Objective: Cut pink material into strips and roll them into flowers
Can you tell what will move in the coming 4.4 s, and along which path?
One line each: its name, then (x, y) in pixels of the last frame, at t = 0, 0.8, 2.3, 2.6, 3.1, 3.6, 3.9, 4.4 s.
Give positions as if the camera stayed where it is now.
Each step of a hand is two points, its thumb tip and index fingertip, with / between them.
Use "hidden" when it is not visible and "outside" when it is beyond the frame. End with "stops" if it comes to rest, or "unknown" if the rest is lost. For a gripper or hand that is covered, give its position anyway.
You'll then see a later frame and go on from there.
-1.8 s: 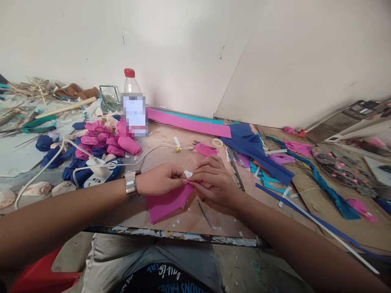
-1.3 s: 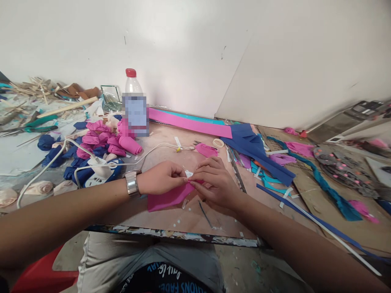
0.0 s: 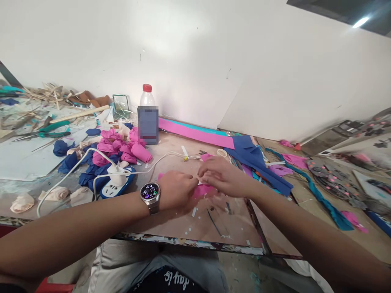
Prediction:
crumpled pink fabric strip: (203, 190) (208, 187) (195, 195) (195, 197) (192, 197) stops
left hand: (199, 192)/(190, 190) (191, 185)/(187, 189) (193, 186)/(190, 193) (195, 188)/(188, 194) (196, 189)/(186, 195) stops
right hand: (199, 177)/(197, 178) (181, 145)/(178, 149) (198, 187)/(195, 189) (199, 188)/(197, 190) (196, 189)/(195, 189) (196, 187)/(196, 188) stops

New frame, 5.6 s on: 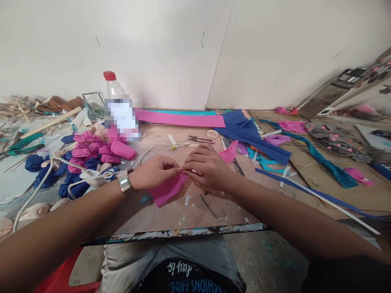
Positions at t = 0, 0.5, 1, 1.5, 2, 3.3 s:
crumpled pink fabric strip: (177, 182) (182, 180) (183, 178) (183, 176) (180, 177) (179, 178)
left hand: (184, 170)/(175, 180) (179, 172)/(178, 177) (181, 171)/(181, 173) (180, 170)/(181, 175) (178, 169)/(180, 174) (183, 168)/(177, 179)

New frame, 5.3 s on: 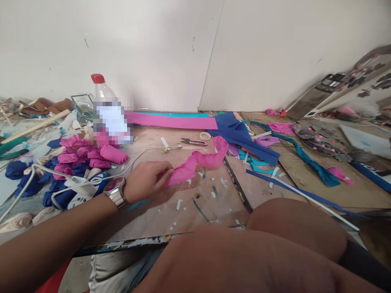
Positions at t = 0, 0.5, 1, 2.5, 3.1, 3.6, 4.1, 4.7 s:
crumpled pink fabric strip: (193, 164) (191, 164) (174, 178) (175, 177) (176, 178) (173, 176) stops

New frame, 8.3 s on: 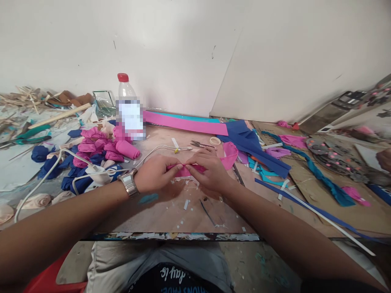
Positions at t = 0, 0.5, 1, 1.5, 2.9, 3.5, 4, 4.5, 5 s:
crumpled pink fabric strip: (185, 171) (185, 172) (184, 171) (185, 171) (185, 172) (194, 169) stops

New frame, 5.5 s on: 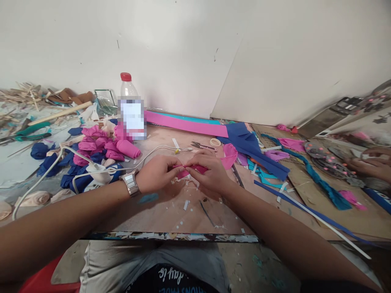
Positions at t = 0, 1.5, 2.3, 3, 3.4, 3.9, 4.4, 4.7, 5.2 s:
crumpled pink fabric strip: (197, 169) (195, 170) (196, 168) (196, 168) (194, 168) (191, 167) (186, 166) stops

